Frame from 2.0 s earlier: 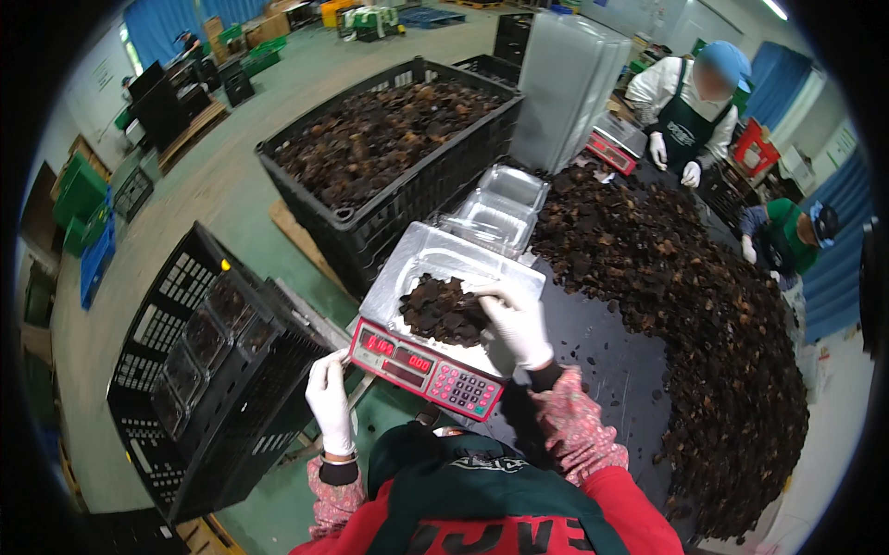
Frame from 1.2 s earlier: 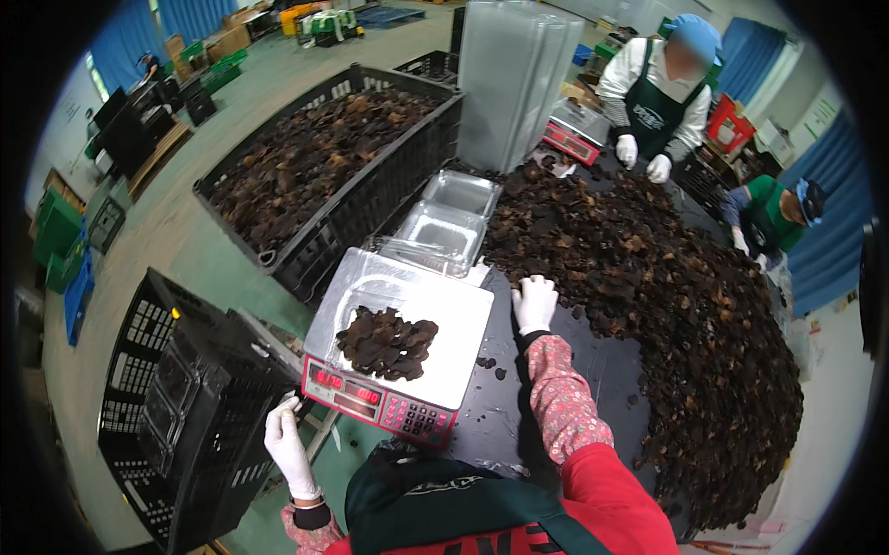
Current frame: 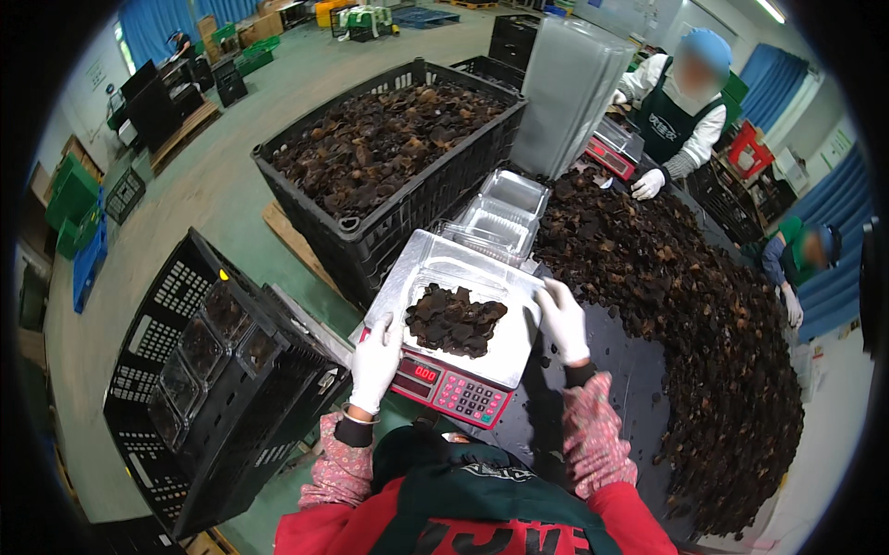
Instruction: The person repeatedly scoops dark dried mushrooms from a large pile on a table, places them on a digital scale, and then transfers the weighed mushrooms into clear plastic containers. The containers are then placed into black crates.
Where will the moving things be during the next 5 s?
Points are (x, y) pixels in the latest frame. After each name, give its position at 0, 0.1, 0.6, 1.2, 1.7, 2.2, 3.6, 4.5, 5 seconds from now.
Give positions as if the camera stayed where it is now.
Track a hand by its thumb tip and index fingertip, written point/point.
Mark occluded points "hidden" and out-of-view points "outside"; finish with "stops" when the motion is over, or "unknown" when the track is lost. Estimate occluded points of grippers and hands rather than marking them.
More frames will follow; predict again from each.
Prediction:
clear plastic clamshell container of mushrooms: (456, 319) (457, 318) (472, 327) (476, 333) (480, 330) (472, 324) (377, 356) (239, 398) (232, 383)
left hand: (394, 328)/(390, 316) (404, 328)/(401, 313) (398, 334)/(424, 346) (422, 350)/(428, 336) (334, 374)/(344, 360) (423, 388)/(427, 376) (355, 391)/(340, 353) (226, 413)/(242, 426) (204, 395)/(207, 391)
right hand: (539, 294)/(545, 283) (518, 278)/(530, 264) (515, 348)/(524, 335) (514, 368)/(502, 376) (596, 385)/(583, 385) (516, 298)/(514, 288) (456, 341)/(449, 339) (464, 399)/(457, 405) (472, 427)/(466, 429)

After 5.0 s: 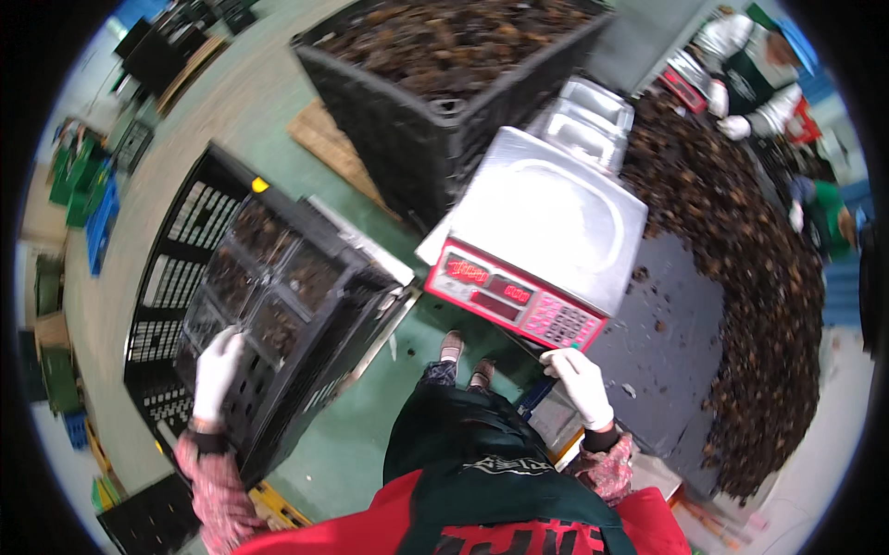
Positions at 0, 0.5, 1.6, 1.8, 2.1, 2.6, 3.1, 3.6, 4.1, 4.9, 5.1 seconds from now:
clear plastic clamshell container: (581, 137) (581, 137) (581, 137) (581, 137) (581, 137) (581, 137) (581, 137) (569, 141) (566, 139) (586, 129) (605, 87)
few dark dried mushroom pieces: hidden hidden hidden hidden hidden hidden hidden hidden hidden (647, 241) (670, 272)
left hand: (237, 340)/(241, 333) (291, 387)/(263, 344) (413, 351)/(413, 350) (422, 382)/(420, 382) (442, 444)/(445, 441) (544, 395)/(557, 384) (620, 222)/(627, 213) (563, 154)/(558, 147) (559, 148)/(555, 145) (570, 115)/(580, 111) (576, 94)/(609, 70)
right hand: (556, 357)/(547, 358) (625, 367)/(623, 363) unknown

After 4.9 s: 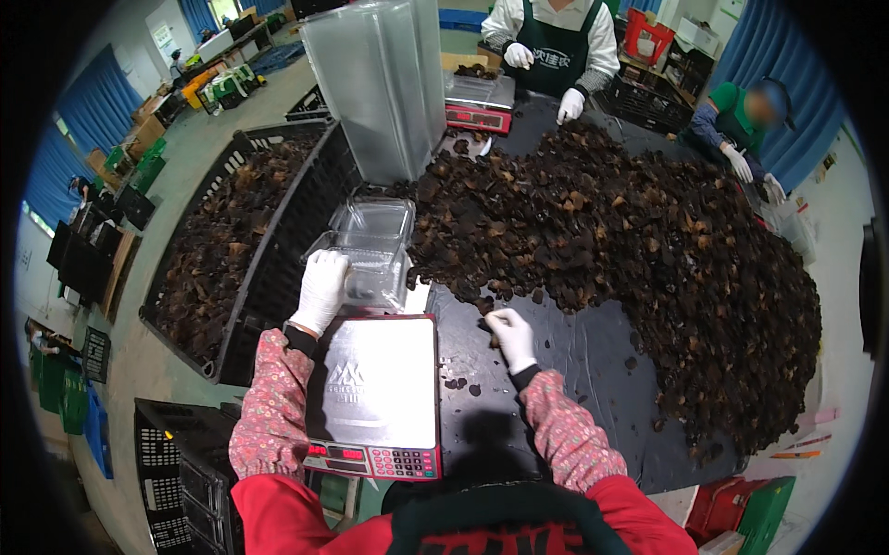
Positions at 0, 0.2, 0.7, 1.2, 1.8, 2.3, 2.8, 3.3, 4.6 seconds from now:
clear plastic clamshell container: (364, 264) (323, 240) (365, 390) (357, 390) stops
few dark dried mushroom pieces: (486, 323) (523, 342) (356, 391) (364, 397) (373, 405) stops
left hand: (337, 268)/(339, 260) (295, 277)/(291, 245) (381, 442)/(380, 427) (479, 532)/(485, 458) outside (485, 447)/(496, 423) (494, 453)/(501, 451) (528, 413)/(534, 396) (526, 437)/(542, 430)
right hand: (489, 316)/(489, 318) (528, 319)/(523, 323) (356, 398)/(359, 381) (514, 371)/(513, 362) (635, 243)/(651, 236) (646, 286)/(644, 276) (652, 460)/(648, 450) (639, 459)/(642, 452) (657, 401)/(659, 400)

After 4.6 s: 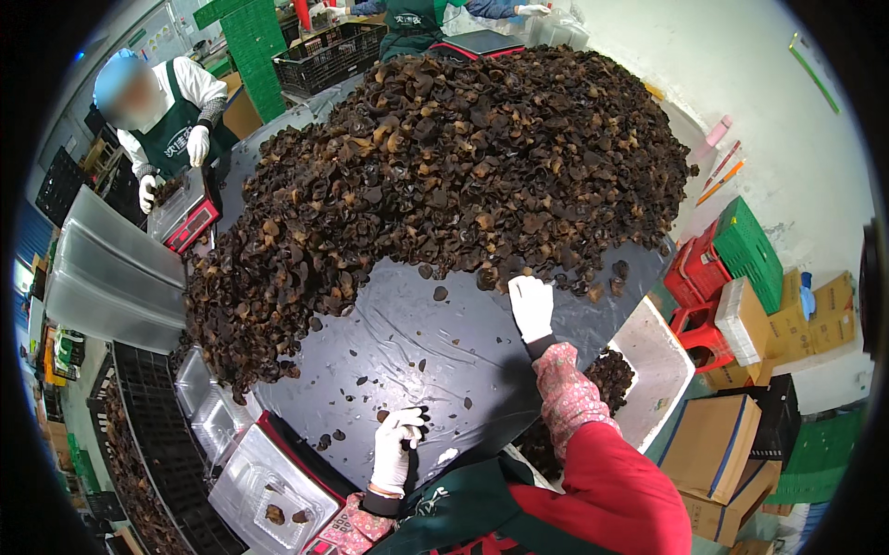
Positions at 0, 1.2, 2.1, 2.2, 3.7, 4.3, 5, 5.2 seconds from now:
left hand: (410, 434)/(418, 416) (404, 421)/(408, 404) (420, 291)/(414, 256) (418, 293)/(411, 259) (359, 494)/(366, 481) (382, 500)/(392, 486) (315, 511)/(308, 504) (401, 494)/(396, 486)
right hand: (513, 289)/(514, 285) (572, 328)/(590, 311) (512, 232)/(500, 233) (505, 232)/(492, 232) (424, 414)/(414, 405) (405, 488)/(395, 482) (396, 447)/(388, 441) (371, 455)/(365, 447)

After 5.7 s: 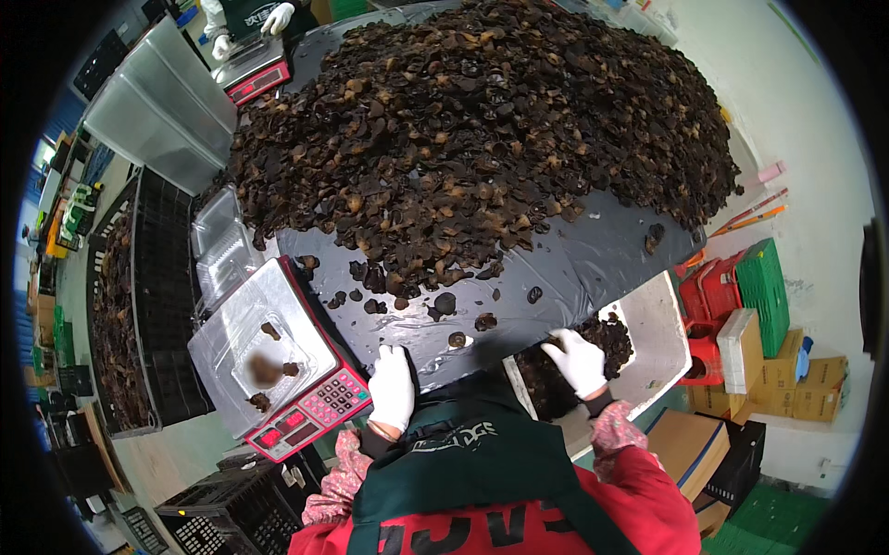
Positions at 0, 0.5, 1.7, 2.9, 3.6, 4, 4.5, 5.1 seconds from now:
left hand: (399, 365)/(396, 350) (444, 306)/(434, 289) (434, 308)/(431, 296) (253, 372)/(249, 361) (237, 391)/(221, 370) (358, 331)/(359, 315) (432, 310)/(437, 298) (395, 315)/(388, 296)
right hand: (542, 345)/(552, 333) (499, 301)/(502, 287) (452, 338)/(455, 329) (447, 339)/(446, 334) (294, 322)/(293, 294) (462, 274)/(461, 242) (470, 288)/(472, 250) (428, 286)/(422, 263)

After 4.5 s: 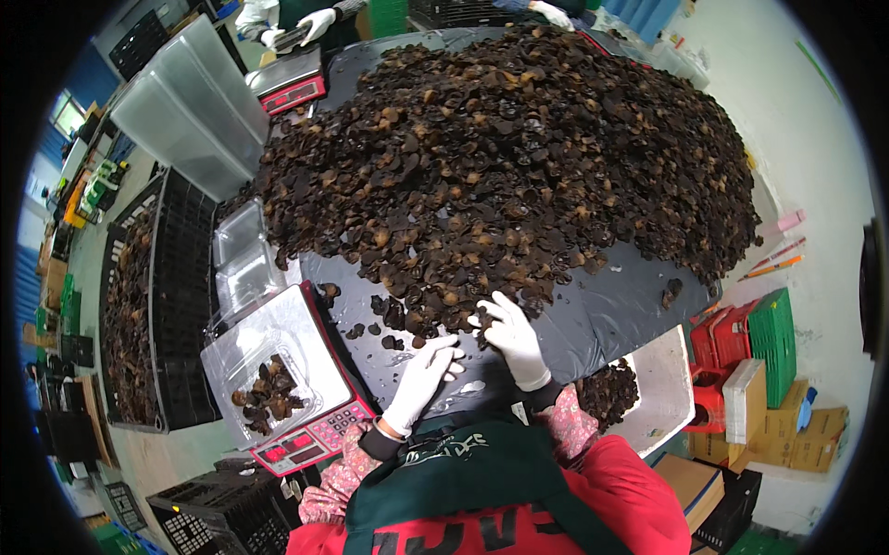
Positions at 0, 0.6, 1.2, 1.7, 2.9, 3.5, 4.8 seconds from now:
handful of dark dried mushrooms: hidden (410, 344) (381, 356) (373, 392) (354, 398) (258, 395) hidden
left hand: (449, 353)/(455, 340) (412, 355)/(406, 336) (388, 374)/(369, 330) (362, 363)/(375, 371) (335, 368)/(349, 360) (238, 386)/(244, 376) (408, 325)/(407, 319)
right hand: (488, 335)/(493, 297) (446, 327)/(442, 304) (500, 335)/(497, 324) (464, 305)/(465, 299) (451, 308)/(447, 297) (269, 414)/(253, 385) (569, 316)/(565, 300)

